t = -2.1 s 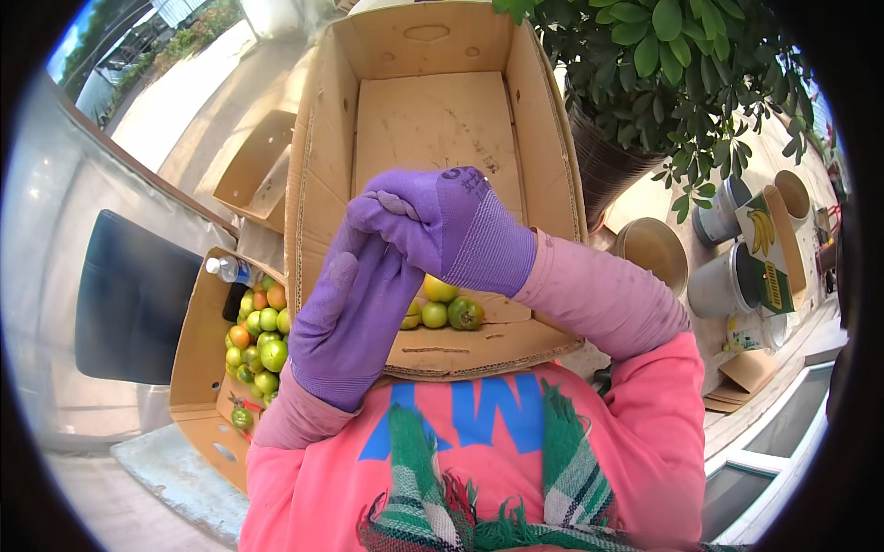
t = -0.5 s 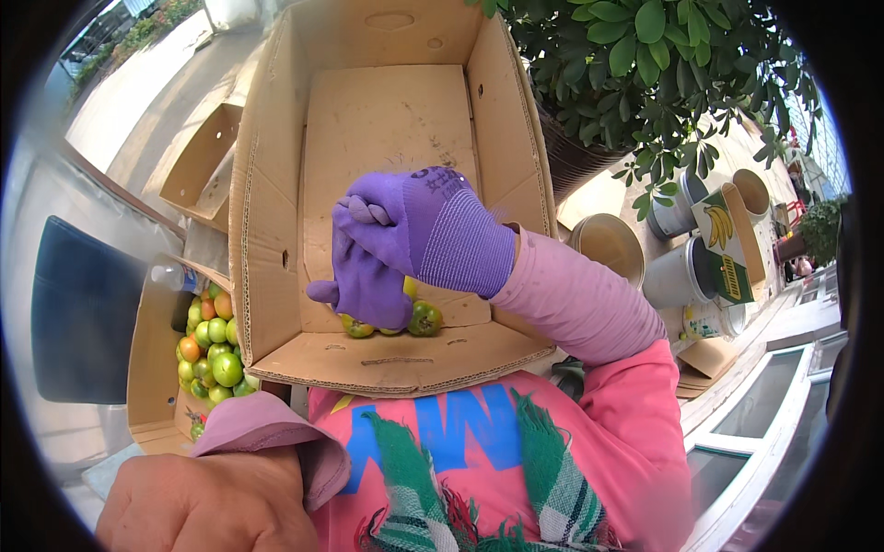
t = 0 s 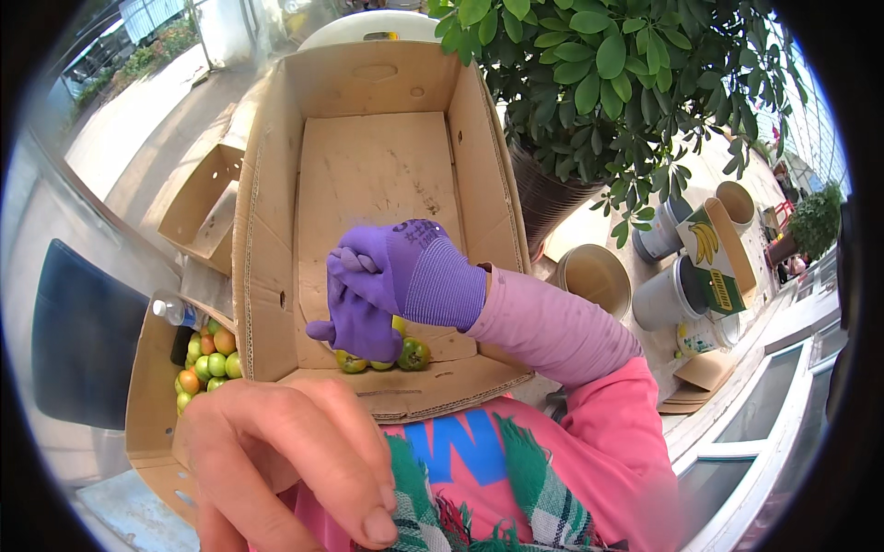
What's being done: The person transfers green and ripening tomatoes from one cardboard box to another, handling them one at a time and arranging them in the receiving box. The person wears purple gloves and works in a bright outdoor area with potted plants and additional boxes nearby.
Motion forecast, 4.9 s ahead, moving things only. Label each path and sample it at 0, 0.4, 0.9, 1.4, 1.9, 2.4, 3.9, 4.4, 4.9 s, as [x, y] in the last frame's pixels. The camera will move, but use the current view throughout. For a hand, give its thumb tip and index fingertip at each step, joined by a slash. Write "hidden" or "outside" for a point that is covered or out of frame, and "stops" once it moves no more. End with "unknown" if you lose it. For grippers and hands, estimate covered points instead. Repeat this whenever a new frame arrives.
purple work glove: [359, 315] [362, 317] [365, 320] [362, 273] [363, 325] [361, 321] [356, 273] [297, 320] [288, 307]
right hand: [335, 272]/[348, 276] [345, 274]/[355, 276] [341, 273]/[354, 273] [341, 283]/[352, 284] [346, 286]/[351, 279] [343, 277]/[355, 277] [370, 205]/[372, 206] [364, 213]/[362, 181] [356, 221]/[357, 210]

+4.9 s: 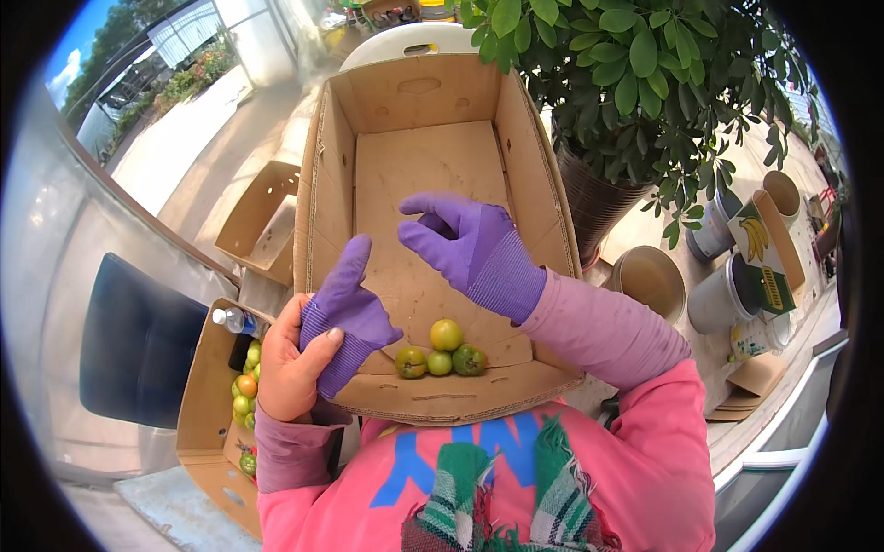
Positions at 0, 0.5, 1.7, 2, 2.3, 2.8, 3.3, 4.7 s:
purple work glove: [345, 320] [377, 304] [389, 283] [387, 254] [421, 263] [412, 236] [450, 233] [374, 418]
left hand: [340, 331]/[339, 306] [361, 333]/[367, 294] [389, 315]/[424, 283] [386, 271]/[411, 217] [464, 292]/[498, 254] [480, 247]/[504, 221] [535, 228]/[566, 222] [289, 480]/[418, 509]
right hand: [408, 237]/[408, 226] [380, 342]/[381, 328] [376, 336]/[398, 330] [377, 351]/[401, 349] [377, 385]/[395, 375] [371, 377]/[402, 368] [362, 383]/[395, 376] [362, 363]/[335, 351]

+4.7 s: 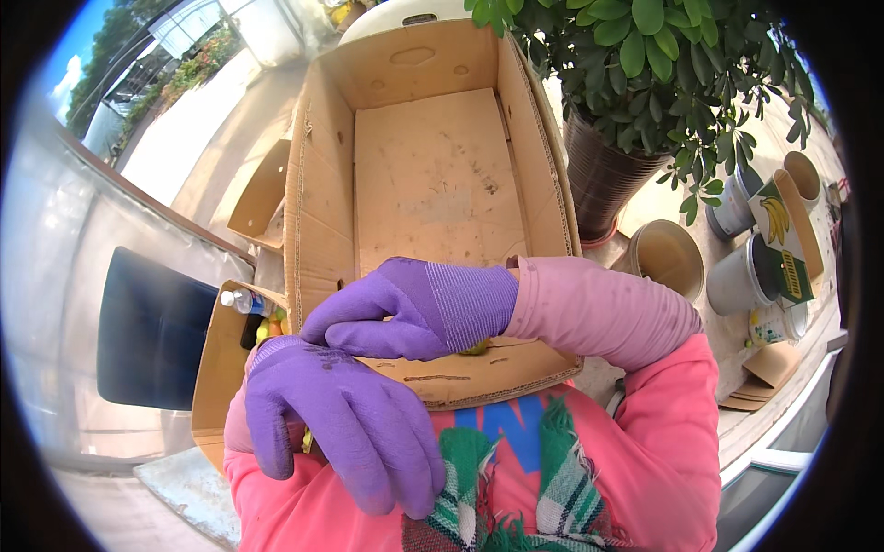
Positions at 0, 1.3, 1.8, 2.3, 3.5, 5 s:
large cardboard box: [435, 214] [452, 221] [442, 227] [454, 201] [454, 175] [438, 232]
left hand: [254, 463]/[378, 503] [308, 217]/[295, 181] [297, 228]/[287, 185] [308, 189]/[305, 151] [299, 214]/[271, 179] [336, 248]/[310, 199]
right hand: [345, 345]/[321, 332] [573, 257]/[562, 246] [549, 289]/[542, 271] [601, 285]/[597, 264] [591, 245]/[583, 224] [499, 373]/[483, 338]

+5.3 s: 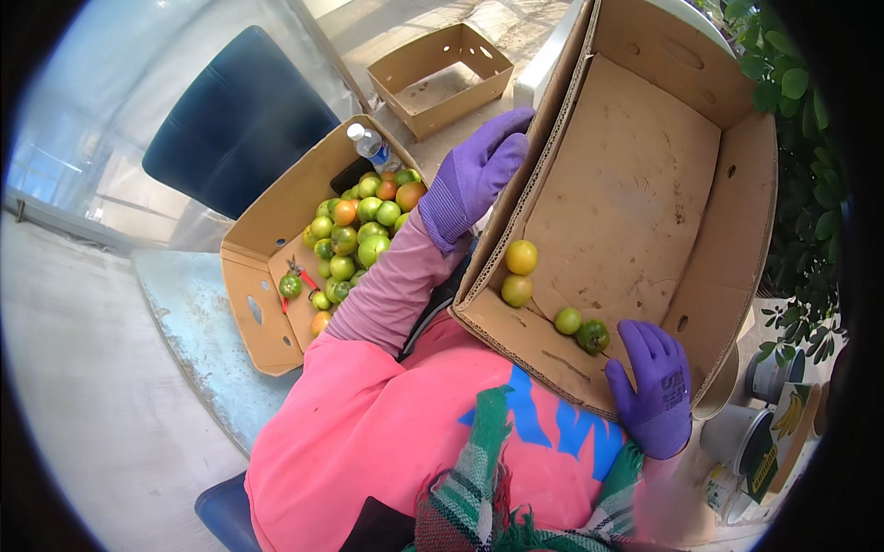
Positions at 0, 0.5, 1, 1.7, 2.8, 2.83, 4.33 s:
dark green and red tomato: [410, 196] [410, 196] [426, 222] hidden [553, 306] stops
left hand: [521, 140]/[519, 116] [414, 219]/[404, 195] [415, 233]/[418, 199] [530, 331]/[556, 318] [386, 157]/[392, 147] [371, 161]/[373, 153] [574, 297]/[618, 255]
right hand: [614, 367]/[627, 324] [613, 368]/[628, 324] [609, 366]/[627, 327] [603, 364]/[623, 329] [587, 311]/[601, 292] [588, 313]/[602, 292] [582, 300]/[613, 270]

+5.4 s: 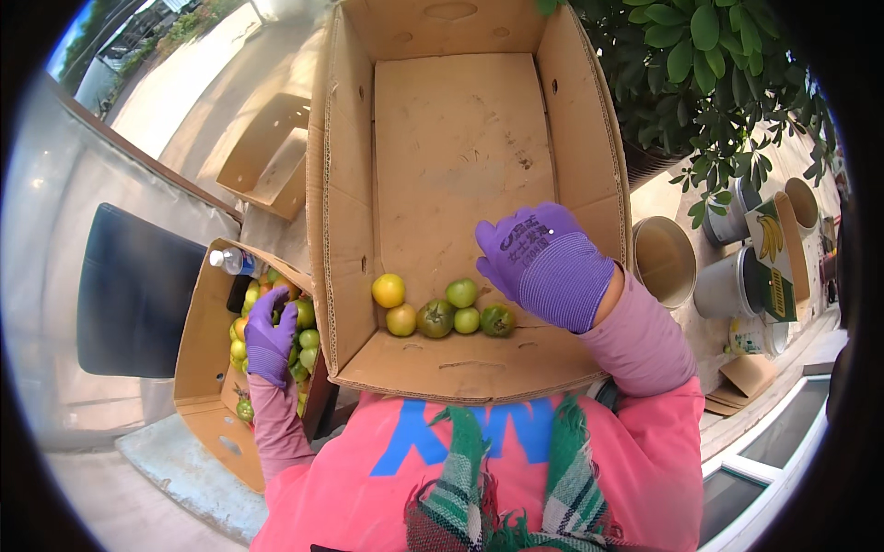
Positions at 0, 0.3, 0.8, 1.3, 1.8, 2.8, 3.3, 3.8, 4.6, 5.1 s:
large yellow-green tomato: [303, 313] [309, 308] [308, 305] [325, 289] [469, 285] hidden hidden hidden hidden [537, 323]
large glossy green tomato: [281, 349] [281, 349] [281, 349] [281, 349] [281, 349] [281, 349] [281, 349] [274, 333] [259, 295] [459, 267]
left hand: [296, 308]/[285, 289] [321, 329]/[315, 300] [315, 315]/[305, 289] [339, 316]/[297, 252] [449, 320]/[467, 262] [434, 316]/[456, 271] [250, 282]/[243, 266] [295, 321]/[279, 304] [286, 316]/[249, 275] [450, 307]/[459, 236]
right hand: [492, 267]/[506, 251] [494, 272]/[507, 252] [493, 279]/[507, 258] [444, 287]/[440, 224] [459, 306]/[443, 257] [488, 284]/[484, 266] [487, 294]/[488, 280] [488, 295]/[488, 281] [448, 301]/[448, 259] [463, 286]/[448, 250]

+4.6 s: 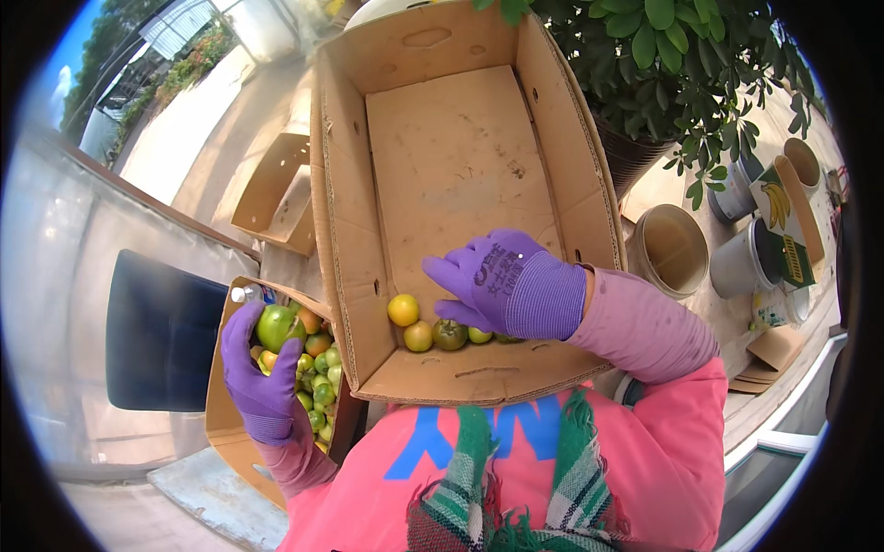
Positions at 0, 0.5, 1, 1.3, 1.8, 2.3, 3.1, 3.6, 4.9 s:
large glossy green tomato: [279, 327] [463, 282] hidden hidden hidden hidden hidden hidden hidden
left hand: [305, 344]/[267, 309] [456, 320]/[453, 252] [456, 334]/[463, 288] [457, 335]/[465, 291] [454, 331]/[461, 292] [454, 338]/[462, 305] [456, 343]/[464, 312] [423, 318]/[431, 293] [314, 369]/[297, 351]
right hand: [454, 315]/[451, 275] [468, 299]/[450, 267] [515, 301]/[509, 294] [514, 297]/[505, 287] [510, 308]/[510, 294] [502, 299]/[495, 280] [501, 310]/[493, 297] [497, 321]/[491, 311] [498, 323]/[487, 312]

